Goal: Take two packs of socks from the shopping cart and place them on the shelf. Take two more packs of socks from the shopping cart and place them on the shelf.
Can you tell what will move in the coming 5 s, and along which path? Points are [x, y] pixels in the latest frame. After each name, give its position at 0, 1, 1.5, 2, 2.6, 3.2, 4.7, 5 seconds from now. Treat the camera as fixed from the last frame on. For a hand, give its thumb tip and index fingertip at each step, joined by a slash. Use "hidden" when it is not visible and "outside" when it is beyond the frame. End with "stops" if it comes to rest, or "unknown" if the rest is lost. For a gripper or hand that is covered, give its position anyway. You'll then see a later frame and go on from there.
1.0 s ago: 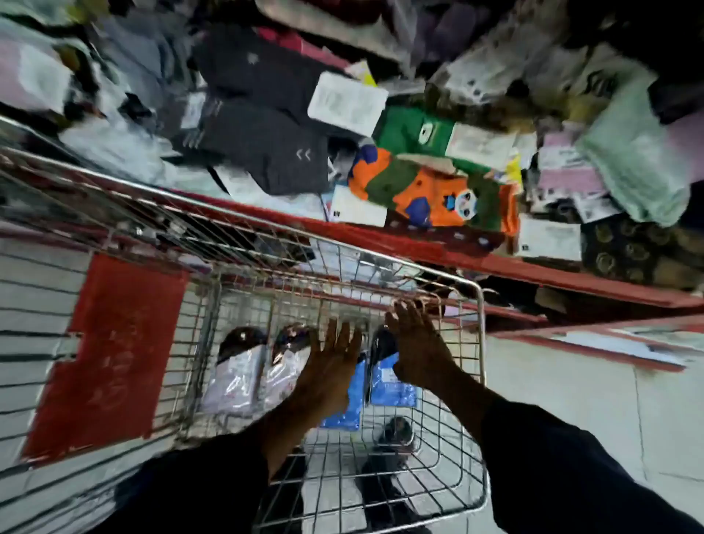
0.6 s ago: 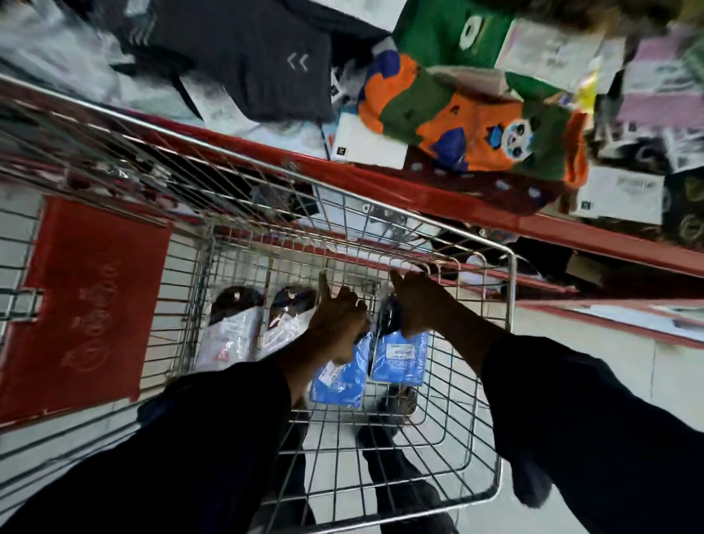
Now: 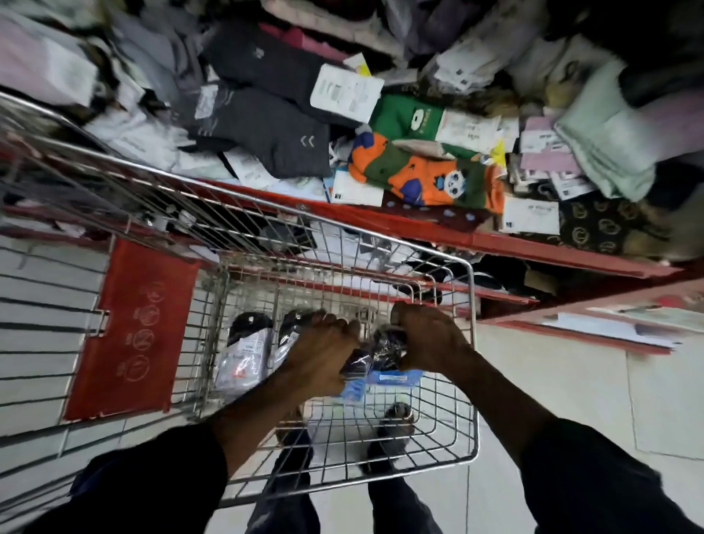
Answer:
blue and black sock pack: [347, 369] hidden hidden outside hidden hidden hidden hidden
grey and black Reebok sock pack: [243, 353] [243, 353] [243, 353] [243, 353] [243, 353] [243, 353] [215, 335] [82, 240]
grey and black Reebok sock pack: [292, 340] [292, 340] [292, 340] [292, 340] [292, 340] [292, 340] [273, 327] [236, 219]

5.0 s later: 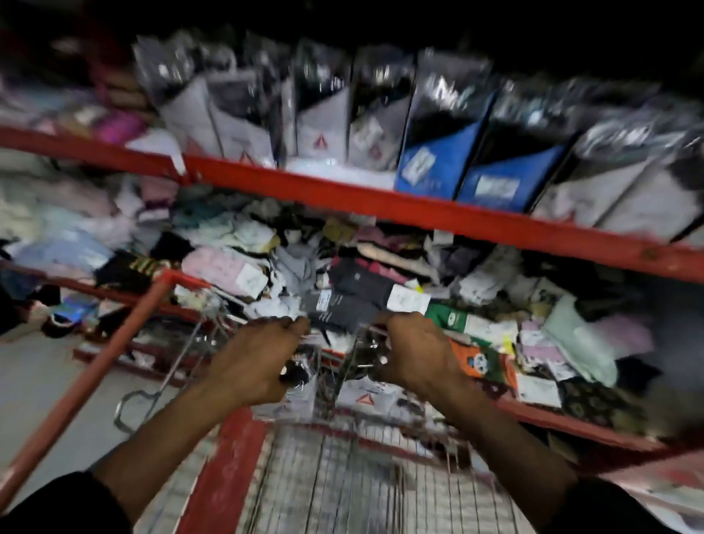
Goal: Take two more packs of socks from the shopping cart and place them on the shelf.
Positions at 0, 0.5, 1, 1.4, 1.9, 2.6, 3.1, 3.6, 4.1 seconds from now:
grey and black Reebok sock pack: [288, 385] [262, 160] [260, 54] [274, 58] [296, 107] stops
grey and black Reebok sock pack: [368, 380] [370, 176] [359, 82] [365, 117] [365, 129] [373, 131] stops
left hand: [298, 369]/[306, 327] [268, 177]/[307, 103] [273, 88]/[307, 2] [282, 79]/[316, 2] [309, 120]/[335, 55] [316, 108]/[338, 38] [353, 125]/[359, 47] [355, 133]/[358, 56] [358, 135]/[359, 62]
right hand: [370, 362]/[374, 333] [377, 184]/[385, 130] [353, 79]/[367, 6] [357, 112]/[373, 68] [367, 112]/[373, 45] [372, 107]/[363, 34] [389, 109]/[438, 49] [394, 125]/[433, 62] [433, 131]/[489, 75]

